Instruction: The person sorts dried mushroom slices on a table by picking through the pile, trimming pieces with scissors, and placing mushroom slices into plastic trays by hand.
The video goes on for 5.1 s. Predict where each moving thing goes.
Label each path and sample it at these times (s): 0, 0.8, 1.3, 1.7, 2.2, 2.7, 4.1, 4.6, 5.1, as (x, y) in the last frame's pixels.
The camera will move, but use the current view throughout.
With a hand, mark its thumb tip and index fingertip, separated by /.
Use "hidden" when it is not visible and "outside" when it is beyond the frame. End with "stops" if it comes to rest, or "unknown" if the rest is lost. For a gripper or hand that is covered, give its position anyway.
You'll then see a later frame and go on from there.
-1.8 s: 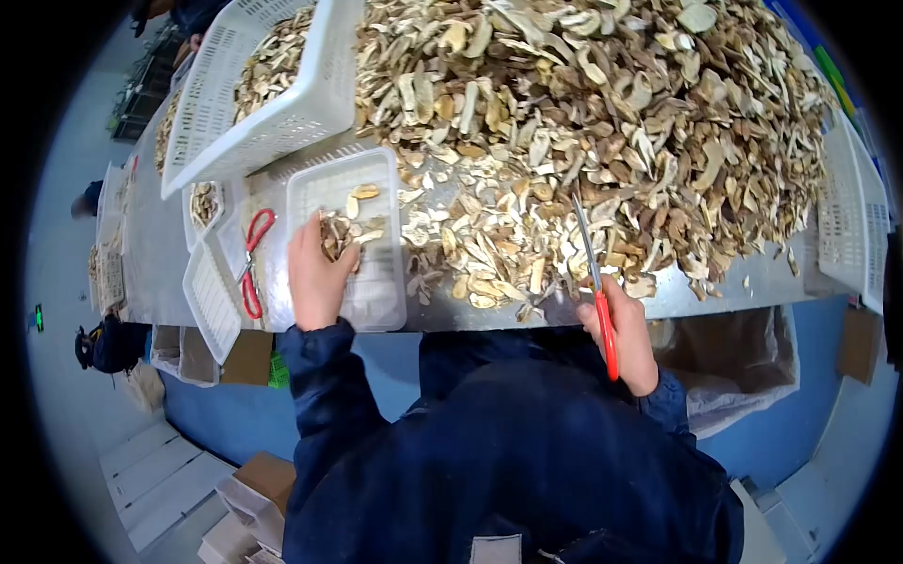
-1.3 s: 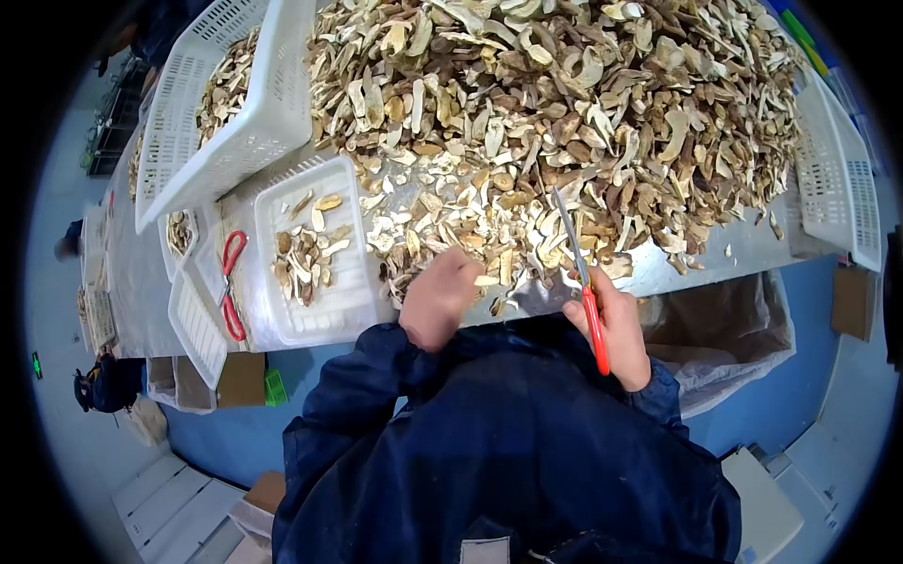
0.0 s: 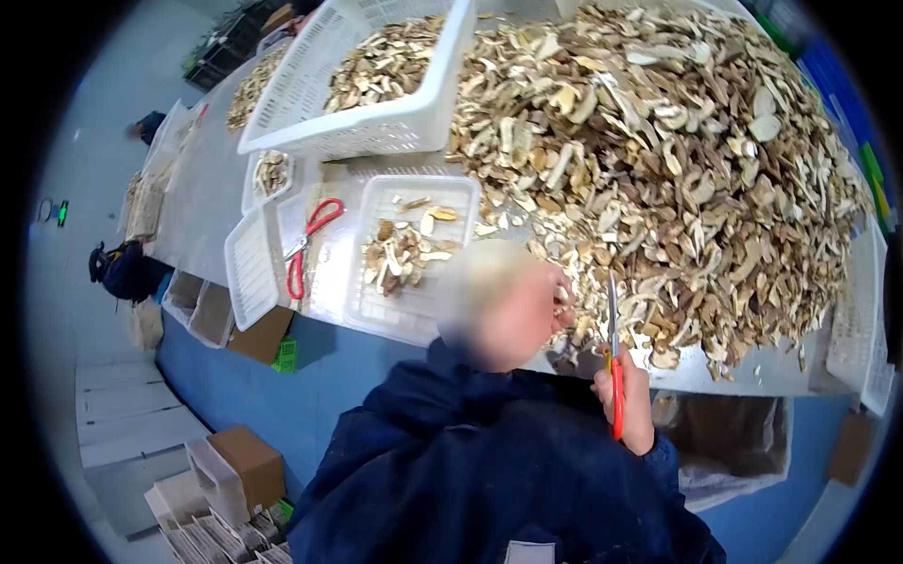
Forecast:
scissors with red and yellow handles: (615, 358) (661, 366) (667, 370) (666, 369) (666, 370) (654, 363) (640, 363) (631, 366) (608, 375)
thin pale mushroom slice: (591, 304) (657, 323) hidden hidden hidden hidden hidden hidden hidden
brown mushroom slice: hidden hidden hidden hidden (596, 258) (609, 255) (552, 255) (574, 283) (583, 314)
left hand: (554, 275)/(560, 278) (660, 322)/(653, 323) (601, 256)/(602, 247) (605, 234)/(602, 244) (594, 244)/(609, 251) (589, 254)/(611, 236) (539, 241)/(564, 266) (568, 282)/(577, 296) (579, 319)/(589, 314)
right hand: (589, 370)/(600, 352) (638, 369)/(647, 354) (646, 375)/(663, 359) (645, 376)/(662, 357) (643, 376)/(662, 357) (631, 372)/(653, 349) (616, 373)/(639, 348) (601, 383)/(633, 348) (584, 393)/(610, 358)

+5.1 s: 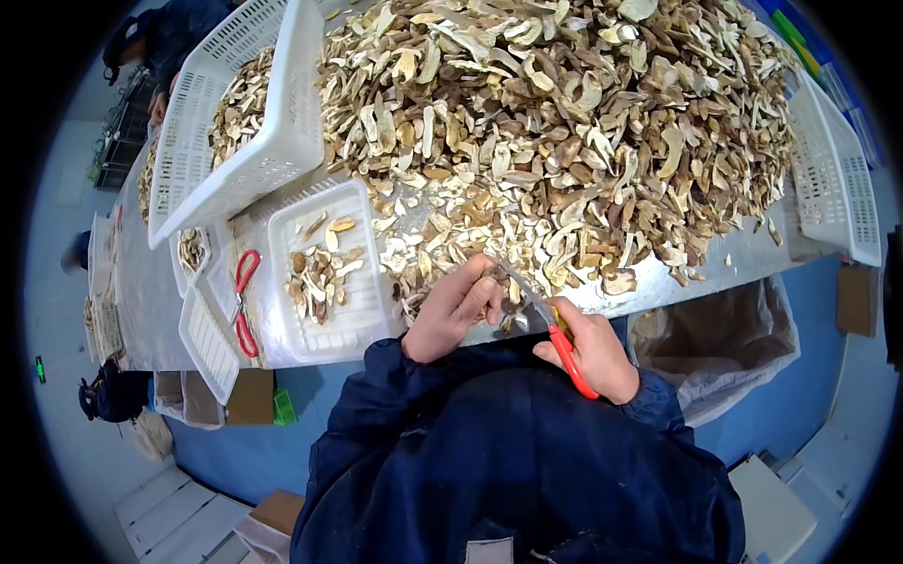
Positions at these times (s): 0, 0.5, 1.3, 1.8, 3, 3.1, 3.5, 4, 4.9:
scissors with red and yellow handles: (553, 326) (581, 306) (589, 302) (591, 301) (559, 308) (558, 306) (576, 296) (585, 299) (561, 313)
yellow-brown mushroom slice: hidden hidden hidden (520, 177) (523, 276) (520, 279) hidden hidden hidden
left hand: (492, 281)/(505, 271) (416, 279)/(423, 260) (486, 220)/(487, 188) (503, 189)/(500, 184) (511, 251)/(513, 243) (506, 253)/(510, 246) (322, 265)/(322, 258) (491, 194)/(480, 176) (491, 270)/(487, 272)
right hand: (532, 353)/(549, 307) (552, 329)/(574, 290) (563, 321)/(582, 286) (567, 321)/(585, 285) (534, 335)/(560, 279) (534, 334)/(560, 288) (549, 317)/(575, 293) (561, 319)/(584, 294) (541, 345)/(561, 296)

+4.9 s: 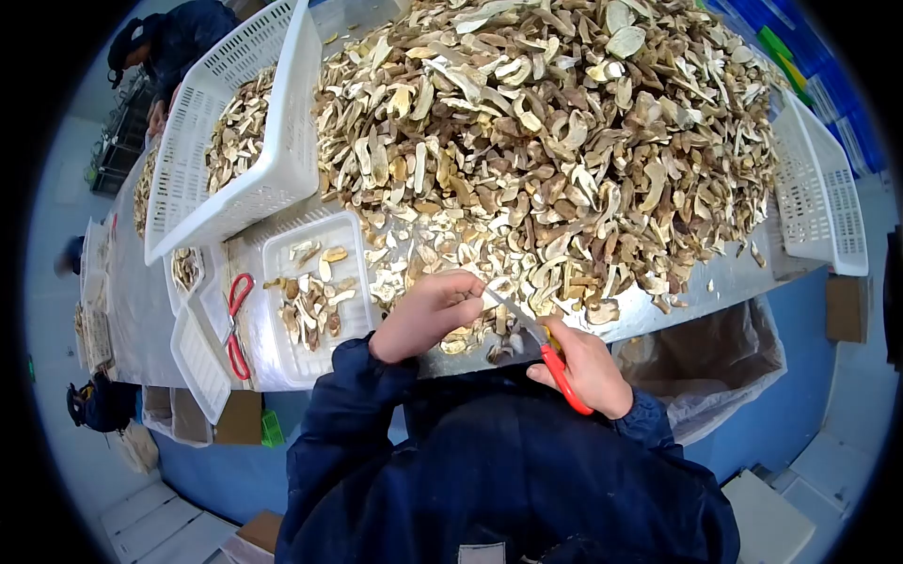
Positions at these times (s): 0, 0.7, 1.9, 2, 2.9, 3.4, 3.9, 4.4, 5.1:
scissors with red and yellow handles: (545, 344) (593, 349) (593, 344) (581, 348) (552, 343) (551, 341) (546, 341) (565, 337) (576, 316)
curved cream mushroom slice: hidden hidden (508, 252) (499, 266) (471, 280) (475, 283) (479, 281) hidden hidden
left hand: (478, 305)/(474, 306) (527, 283)/(522, 286) (523, 259)/(527, 257) (521, 270)/(523, 262) (476, 287)/(479, 266) (483, 287)/(483, 251) (483, 285)/(487, 255) (488, 246)/(486, 235) (476, 249)/(480, 224)
right hand: (526, 375)/(545, 328) (571, 366)/(576, 337) (569, 362)/(582, 328) (558, 368)/(573, 330) (533, 362)/(562, 339) (530, 360)/(561, 342) (526, 360)/(559, 346) (547, 356)/(570, 335) (575, 320)/(576, 314)

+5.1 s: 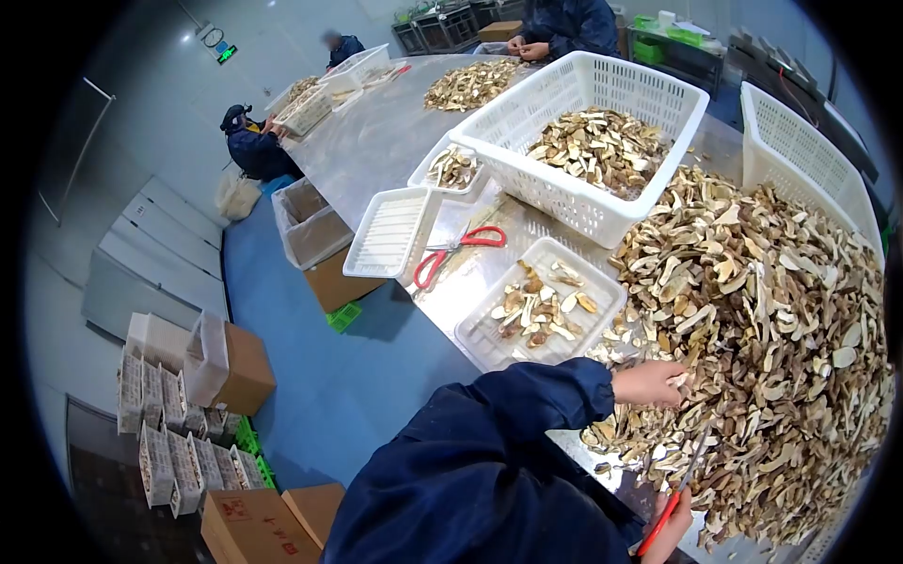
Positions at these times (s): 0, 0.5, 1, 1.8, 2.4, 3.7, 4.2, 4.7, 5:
scissors with red and yellow handles: (677, 493) (664, 486) (658, 474) (670, 495) (668, 491) (650, 486) (662, 497) stops
small white mushroom slice: (679, 379) (653, 371) (623, 361) hidden hidden hidden hidden hidden hidden
narrow cream mushroom slice: hidden hidden hidden hidden (673, 364) (652, 404) hidden hidden hidden
left hand: (679, 401)/(690, 389) (653, 389)/(671, 387) (623, 375)/(638, 363) (675, 379)/(683, 365) (672, 368)/(688, 365) (661, 388)/(658, 397) (665, 367)/(675, 362) (671, 381)/(669, 372) (671, 390)/(668, 375)
right hand: (676, 495)/(676, 493) (644, 485)/(664, 481) (634, 474)/(661, 461) (648, 494)/(673, 486) (647, 489)/(675, 479) (630, 485)/(650, 485) (642, 495)/(663, 493) stops

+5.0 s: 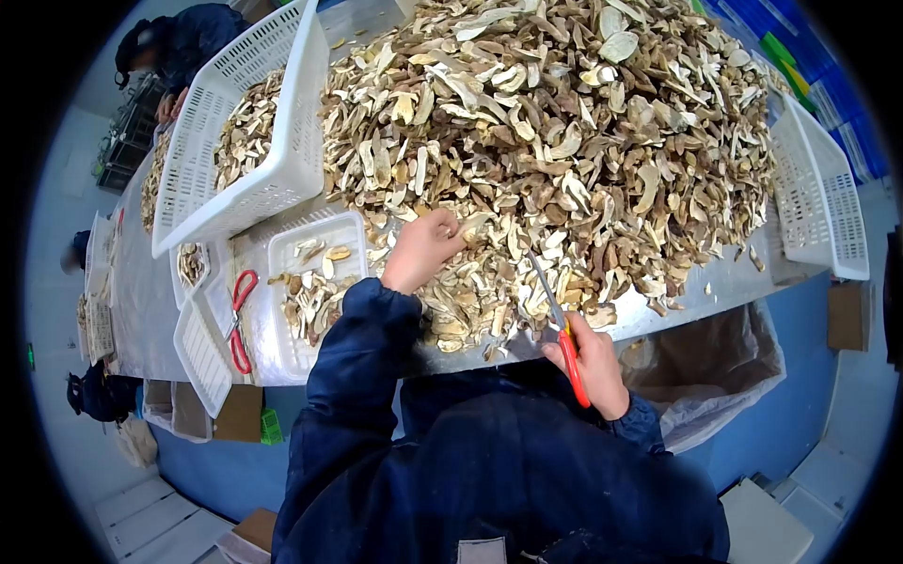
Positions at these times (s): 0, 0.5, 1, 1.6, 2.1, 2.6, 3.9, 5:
scissors with red and yellow handles: (563, 331) (563, 331) (569, 331) (575, 336) (575, 331) (569, 330) (547, 331) (536, 350)
broad cream mushroom slice: (473, 226) (480, 223) (402, 218) (462, 201) (348, 259) hidden hidden hidden
left hand: (464, 242)/(450, 233) (494, 238)/(486, 230) (411, 217)/(429, 212) (481, 212)/(475, 200) (381, 258)/(383, 246) (385, 274)/(378, 239) (490, 280)/(494, 269) (437, 278)/(441, 275)
right hand: (539, 349)/(562, 322) (540, 349)/(565, 327) (545, 349)/(568, 323) (552, 352)/(574, 329) (551, 347)/(568, 322) (548, 348)/(566, 319) (531, 360)/(555, 309) (516, 375)/(539, 347)

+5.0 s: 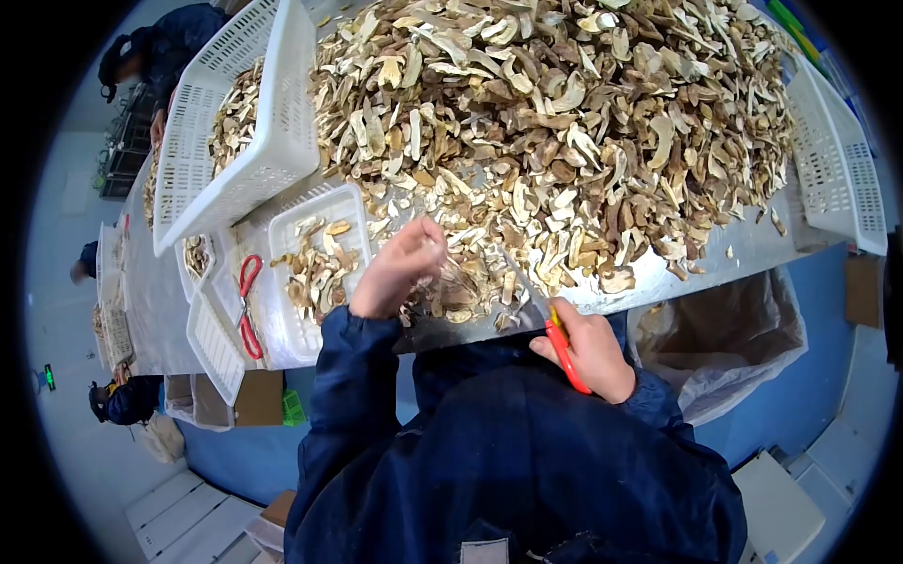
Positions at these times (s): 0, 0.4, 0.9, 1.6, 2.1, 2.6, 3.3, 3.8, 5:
scissors with red and yellow handles: (549, 319) (589, 304) (593, 302) (591, 302) (586, 305) (586, 304) (588, 313) (583, 296) (380, 279)
thin beige mushroom piece: hidden (460, 212) (416, 210) hidden hidden hidden hidden hidden hidden
left hand: (437, 246)/(442, 243) (465, 213)/(459, 208) (415, 203)/(421, 198) (477, 199)/(471, 202) (496, 174)/(506, 152) (439, 195)/(446, 185) (476, 184)/(459, 177) (314, 260)/(291, 238) (348, 297)/(331, 282)
right hand: (527, 347)/(551, 315) (565, 326)/(588, 295) (568, 323)/(591, 292) (568, 324)/(589, 292) (563, 327)/(585, 295) (562, 324)/(585, 290) (565, 330)/(585, 295) (559, 320)/(578, 286) (402, 296)/(399, 277)

